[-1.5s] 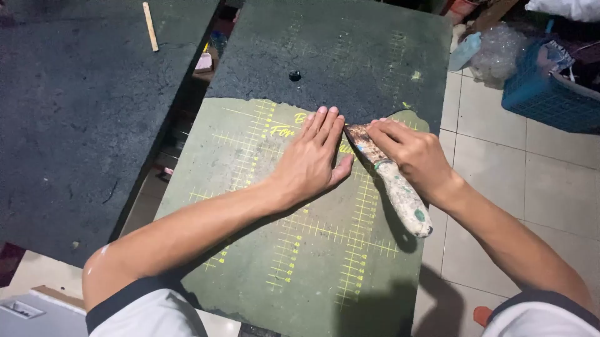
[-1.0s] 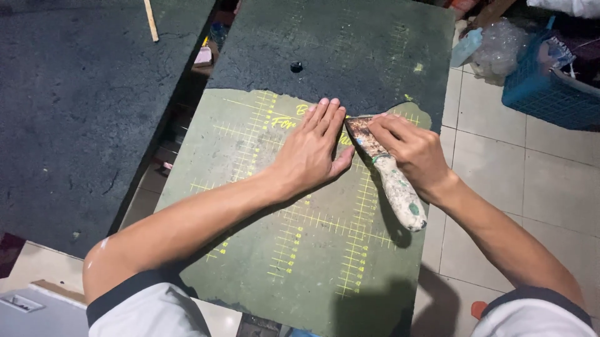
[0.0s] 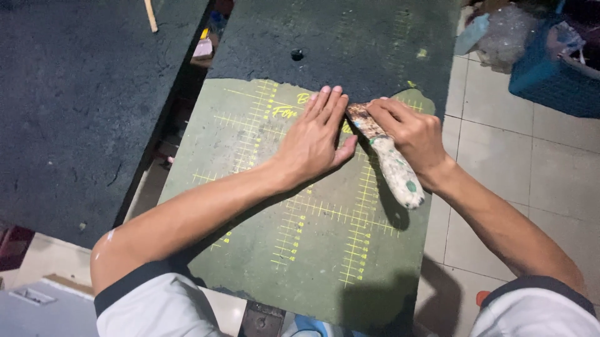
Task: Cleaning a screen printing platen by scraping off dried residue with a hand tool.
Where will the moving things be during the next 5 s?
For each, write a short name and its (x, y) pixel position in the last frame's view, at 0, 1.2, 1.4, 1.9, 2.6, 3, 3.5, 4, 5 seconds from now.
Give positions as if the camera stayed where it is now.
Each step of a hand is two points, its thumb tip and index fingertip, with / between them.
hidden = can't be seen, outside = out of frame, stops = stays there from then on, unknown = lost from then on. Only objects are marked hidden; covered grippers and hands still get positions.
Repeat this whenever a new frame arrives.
paint-stained scraper with white handle: (385, 152) (374, 151) (384, 156) (376, 149) (368, 147) (367, 148) (368, 149) (367, 149) (348, 144)
left hand: (356, 138)/(346, 98) (353, 138)/(336, 89) (353, 139)/(330, 93) (353, 137)/(331, 95) (351, 140)/(329, 97) (349, 141)/(329, 96) (358, 164)/(327, 106) (356, 168)/(325, 108) (344, 168)/(323, 108)
right hand: (371, 113)/(366, 110) (373, 109)/(368, 106) (376, 115)/(366, 107) (370, 114)/(360, 106) (365, 117)/(351, 105) (368, 114)/(351, 107) (368, 117)/(352, 105) (364, 119)/(349, 110) (358, 113)/(343, 103)

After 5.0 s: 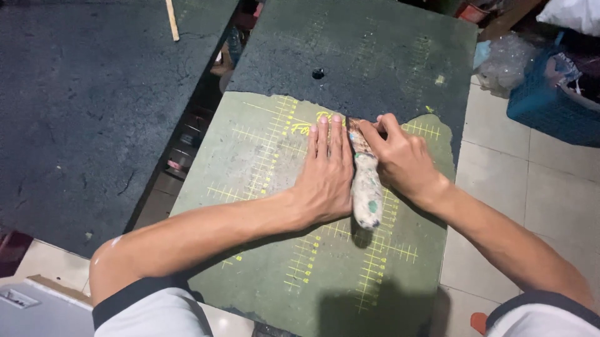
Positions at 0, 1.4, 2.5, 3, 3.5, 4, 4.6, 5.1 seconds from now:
paint-stained scraper with white handle: (366, 168) (360, 161) (386, 173) (408, 165) (407, 170) (423, 171) (442, 166) (419, 178)
left hand: (360, 191)/(342, 130) (365, 190)/(342, 131) (374, 193)/(345, 131) (376, 194)/(347, 131) (381, 191)/(364, 135) (380, 190)/(386, 158) (395, 225)/(393, 158) (396, 223)/(388, 161)
right hand: (377, 137)/(362, 127) (374, 147)/(360, 127) (385, 141)/(369, 129) (391, 141)/(375, 126) (401, 140)/(385, 129) (400, 142)/(390, 132) (411, 144)/(399, 126) (400, 143)/(396, 132)

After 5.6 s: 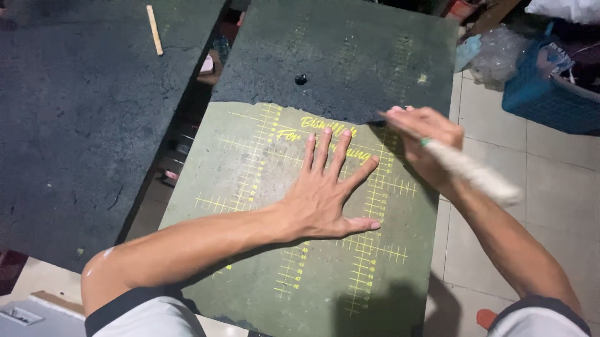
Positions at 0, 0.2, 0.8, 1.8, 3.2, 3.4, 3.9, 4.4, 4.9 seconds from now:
paint-stained scraper with white handle: (441, 153) (425, 170) (416, 168) (409, 173) (406, 172) (392, 171) (404, 164) (387, 169) (449, 184)
right hand: (393, 132)/(386, 119) (387, 149)/(380, 134) (387, 150)/(384, 133) (381, 149)/(379, 136) (379, 150)/(373, 136) (377, 145)/(374, 133) (381, 138)/(373, 124) (374, 140)/(369, 130) (400, 143)/(406, 132)

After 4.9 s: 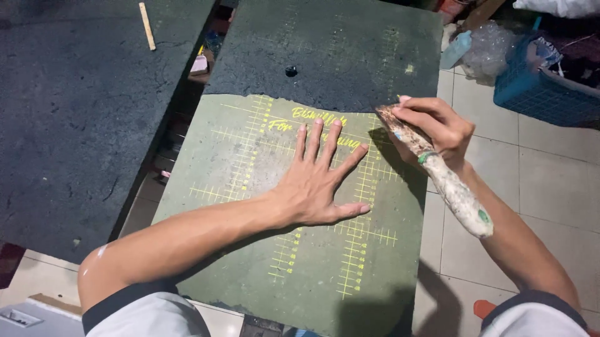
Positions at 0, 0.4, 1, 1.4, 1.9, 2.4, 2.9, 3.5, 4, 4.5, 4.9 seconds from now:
paint-stained scraper with white handle: (433, 165) (419, 161) (411, 162) (412, 160) (416, 161) (413, 157) (416, 158) (420, 156) (414, 151) (412, 156) (417, 150)
right hand: (386, 127)/(391, 116) (387, 126)/(388, 116) (388, 132)/(385, 125) (386, 129)/(383, 123) (389, 133)/(387, 123) (387, 128)/(384, 121) (388, 135)/(385, 123) (388, 136)/(387, 119) (382, 133)/(382, 115) (378, 132)/(377, 120) (383, 124)/(373, 114)

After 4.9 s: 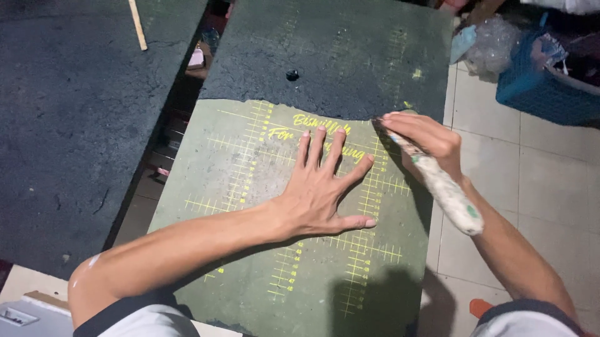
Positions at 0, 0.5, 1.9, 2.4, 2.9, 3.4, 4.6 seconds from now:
paint-stained scraper with white handle: (427, 168) (410, 173) (400, 171) (400, 171) (389, 167) (387, 170) (380, 169)
left hand: (373, 225)/(370, 162) (373, 209)/(371, 154) (372, 212)/(368, 154) (372, 214)/(368, 156) (370, 210)/(365, 156) (369, 209)/(354, 149) (351, 199)/(329, 134)
right hand: (390, 138)/(380, 127) (380, 139)/(374, 131) (369, 144)/(369, 132) (370, 146)/(369, 133) (364, 140)/(361, 129) (359, 143)/(357, 131) (349, 150)/(346, 134)

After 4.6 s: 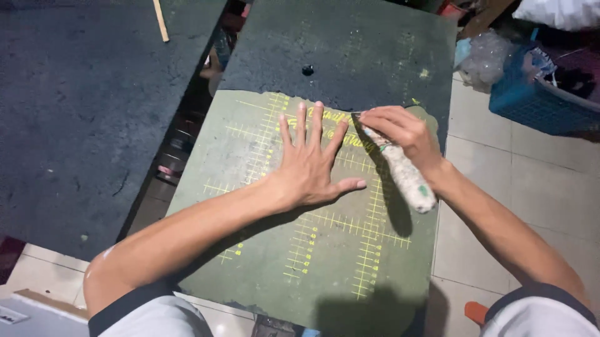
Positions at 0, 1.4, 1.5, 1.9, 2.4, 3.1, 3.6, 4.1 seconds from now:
paint-stained scraper with white handle: (394, 156) (370, 152) (378, 156) (369, 156) (373, 156) (370, 156) (365, 153) (358, 153)
left hand: (365, 185)/(343, 124) (354, 185)/(327, 118) (354, 186)/(327, 119) (355, 185)/(328, 119) (353, 188)/(328, 124) (354, 186)/(329, 123) (350, 186)/(328, 123) (347, 184)/(329, 122)
right hand: (365, 137)/(361, 123) (344, 144)/(351, 116) (355, 151)/(352, 116) (345, 133)/(349, 118) (349, 130)/(349, 121) (346, 127)/(344, 119) (343, 122)/(342, 115) (339, 124)/(338, 118)

